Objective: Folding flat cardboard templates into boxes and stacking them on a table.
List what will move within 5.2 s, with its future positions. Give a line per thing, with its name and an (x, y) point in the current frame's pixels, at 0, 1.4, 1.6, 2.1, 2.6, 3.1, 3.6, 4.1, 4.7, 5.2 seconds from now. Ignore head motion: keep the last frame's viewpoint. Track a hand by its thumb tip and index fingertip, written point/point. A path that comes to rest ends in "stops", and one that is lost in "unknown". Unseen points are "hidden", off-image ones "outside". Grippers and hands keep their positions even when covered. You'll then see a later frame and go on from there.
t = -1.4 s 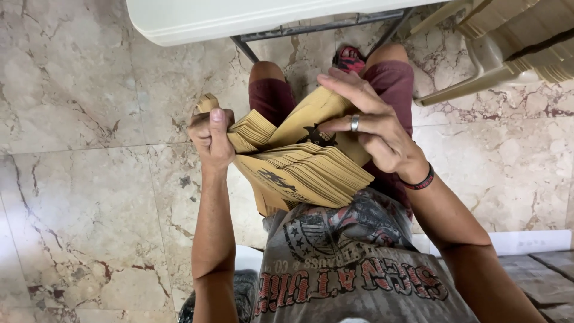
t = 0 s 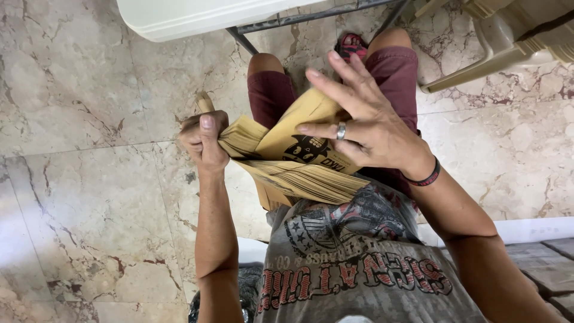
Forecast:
bundle of flat cardboard box templates: (291, 151) (284, 154) (285, 154) (286, 151) (284, 152) (286, 154) (286, 155) (280, 155) stops
right hand: (332, 129)/(301, 127) (320, 160)/(291, 132) (314, 183)/(291, 132) (319, 175)/(294, 131) (324, 156)/(289, 133) (312, 186)/(289, 133) (302, 154)/(293, 129) (308, 202)/(278, 135) (304, 186)/(281, 139) (305, 186)/(282, 140)

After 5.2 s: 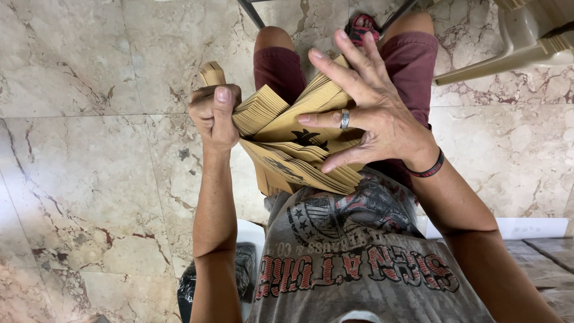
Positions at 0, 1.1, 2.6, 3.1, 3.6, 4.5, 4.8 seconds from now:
bundle of flat cardboard box templates: (294, 137) (300, 111) outside outside outside hidden hidden
left hand: (225, 91)/(218, 123) (258, 91)/(257, 52) outside outside outside outside outside
right hand: (318, 173)/(298, 120) (355, 177)/(354, 174) outside outside outside unknown

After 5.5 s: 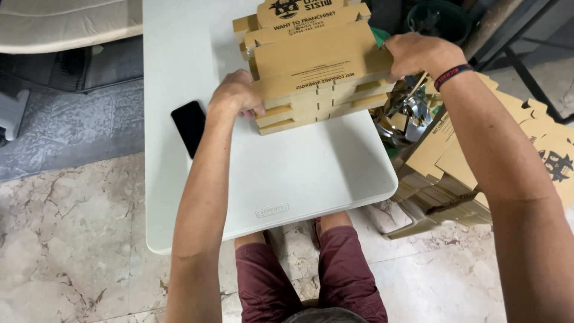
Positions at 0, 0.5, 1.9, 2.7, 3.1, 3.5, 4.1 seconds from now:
tall stack of cardboard box templates: (321, 103) (319, 83) hidden hidden (277, 4) stops
black smartphone: (189, 127) (189, 127) (189, 127) (189, 127) (189, 127) (190, 123) (300, 75)
left hand: (262, 116)/(256, 97) (276, 138)/(242, 121) (241, 26)/(245, 29) (258, 32)/(249, 31) (272, 78)/(268, 68) (210, 126)/(179, 112) (317, 79)/(298, 55)
right hand: (390, 81)/(392, 59) (352, 118)/(389, 94) unknown

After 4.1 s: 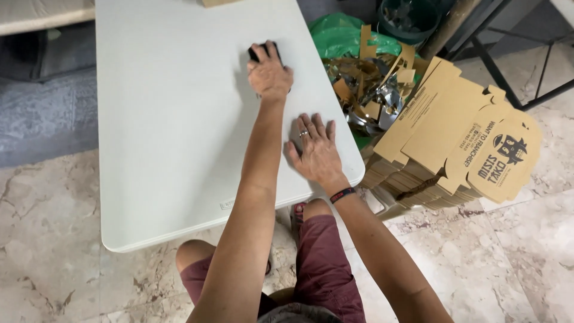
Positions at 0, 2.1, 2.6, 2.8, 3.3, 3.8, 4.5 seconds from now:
bundle of flat cardboard box templates: (462, 130) hidden hidden hidden (470, 126) (403, 72) (209, 138)
left hand: (285, 68)/(265, 42) (414, 165)/(403, 135) unknown

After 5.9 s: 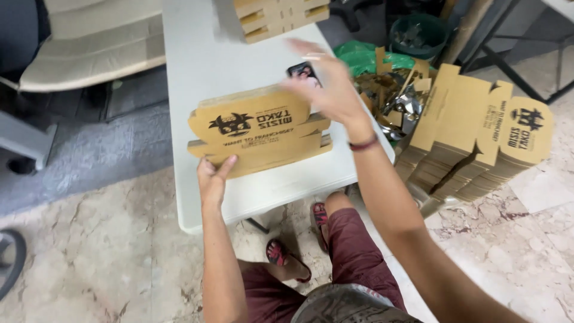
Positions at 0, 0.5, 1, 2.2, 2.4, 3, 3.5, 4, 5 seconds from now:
bundle of flat cardboard box templates: (258, 133) (241, 130) (233, 136) (245, 137) (246, 138) (243, 139) stops
left hand: (235, 163)/(214, 147) (229, 162)/(208, 149) (226, 167)/(203, 158) (223, 166)/(212, 160) (223, 168)/(212, 162) (227, 170)/(210, 165) (227, 169)/(209, 164) (227, 170)/(209, 165) (224, 175)/(210, 172)
right hand: (287, 86)/(292, 56) (288, 135)/(297, 131) (273, 144)/(280, 139) (284, 128)/(295, 136) (285, 130)/(288, 129) (280, 132)/(290, 142) (279, 132)/(289, 144) (281, 133)/(292, 144) (416, 47)/(401, 14)

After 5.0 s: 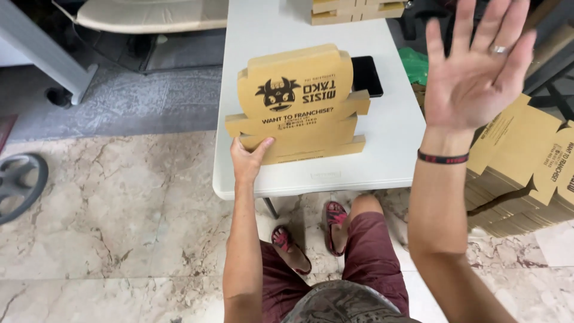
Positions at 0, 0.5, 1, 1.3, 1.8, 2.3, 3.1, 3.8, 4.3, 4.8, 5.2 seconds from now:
bundle of flat cardboard box templates: (296, 108) (296, 107) (301, 111) (299, 116) (300, 127) (273, 201) (292, 268) (297, 284) (296, 284) (288, 279) (288, 290)
left hand: (271, 139)/(256, 134) (272, 140)/(257, 136) (274, 141)/(258, 137) (273, 140)/(258, 134) (272, 141)/(258, 132) (194, 268)/(233, 211) (257, 269)/(257, 251) (252, 281)/(249, 267) (214, 301)/(206, 290) unknown

